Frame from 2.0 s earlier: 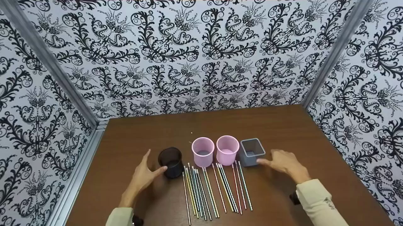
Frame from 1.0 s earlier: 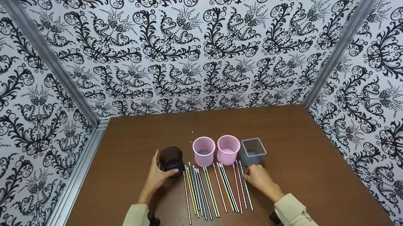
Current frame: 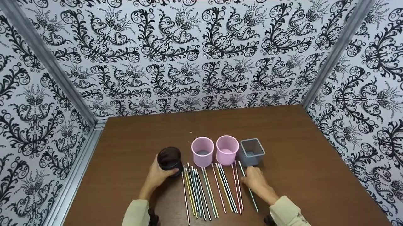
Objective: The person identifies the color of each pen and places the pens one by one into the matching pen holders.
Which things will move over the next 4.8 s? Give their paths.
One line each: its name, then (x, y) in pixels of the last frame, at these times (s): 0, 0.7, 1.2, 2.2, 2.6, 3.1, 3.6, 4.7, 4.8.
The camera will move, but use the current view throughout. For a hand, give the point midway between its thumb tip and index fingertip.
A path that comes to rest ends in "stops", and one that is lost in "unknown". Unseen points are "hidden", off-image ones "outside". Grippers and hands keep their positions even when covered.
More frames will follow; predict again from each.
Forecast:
green pencil: (249, 186) (235, 178) (210, 163) (185, 138) (175, 139) (173, 147) (171, 152) stops
right hand: (248, 180) (230, 168) (208, 158) (187, 134) (176, 136) (173, 144) (172, 150) (173, 154) (173, 154)

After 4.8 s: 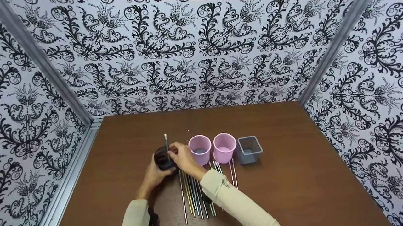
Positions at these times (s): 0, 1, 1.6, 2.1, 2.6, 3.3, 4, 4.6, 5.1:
left hand: (168, 163) (164, 167) (174, 177) (186, 171) (193, 167) (196, 158) (199, 150) (201, 151) (202, 151)
right hand: (170, 153) (182, 151) (197, 157) (211, 161) (224, 167) (231, 171) (235, 172) stops

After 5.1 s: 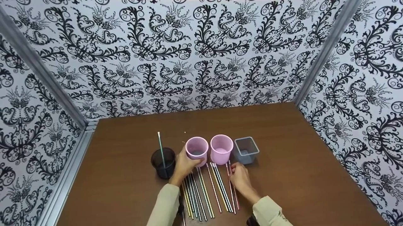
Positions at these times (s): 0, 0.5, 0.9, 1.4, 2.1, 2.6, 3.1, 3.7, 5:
red pencil: (234, 185) (236, 189) (229, 185) (218, 169) (206, 141) (207, 133) (204, 140) (202, 143) (194, 139)
right hand: (233, 173) (232, 174) (223, 172) (215, 159) (209, 134) (209, 127) (205, 136) (203, 141) (205, 144)

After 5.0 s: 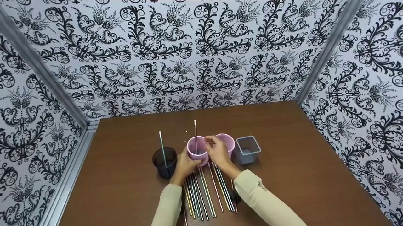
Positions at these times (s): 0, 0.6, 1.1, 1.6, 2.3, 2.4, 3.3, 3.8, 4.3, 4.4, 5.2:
red pencil: (233, 188) (233, 188) (233, 188) (232, 187) (235, 189) (235, 190) (223, 165) (213, 146) (206, 132) (206, 129) (200, 136)
right hand: (207, 144) (215, 149) (223, 163) (230, 175) (233, 179) (233, 180) (222, 158) (213, 137) (204, 124) (204, 123) (201, 134)

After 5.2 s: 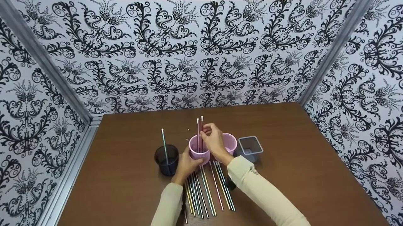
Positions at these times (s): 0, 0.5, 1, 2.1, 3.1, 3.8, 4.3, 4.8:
left hand: (200, 154) (200, 153) (200, 153) (197, 154) (178, 177) (165, 163) (169, 158) (171, 158)
right hand: (203, 132) (202, 136) (202, 137) (207, 141) (222, 167) (226, 177) stops

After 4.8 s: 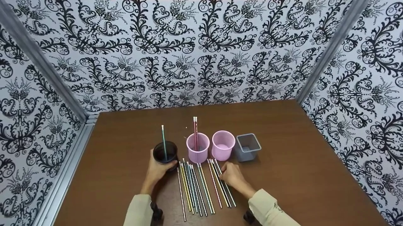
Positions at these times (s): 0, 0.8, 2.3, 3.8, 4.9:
green pencil: (225, 183) (208, 173) (173, 133) (169, 142) (166, 143)
left hand: (169, 156) (171, 156) (170, 155) (170, 155) (166, 166)
right hand: (223, 176) (206, 169) (176, 128) (170, 144) (196, 136)

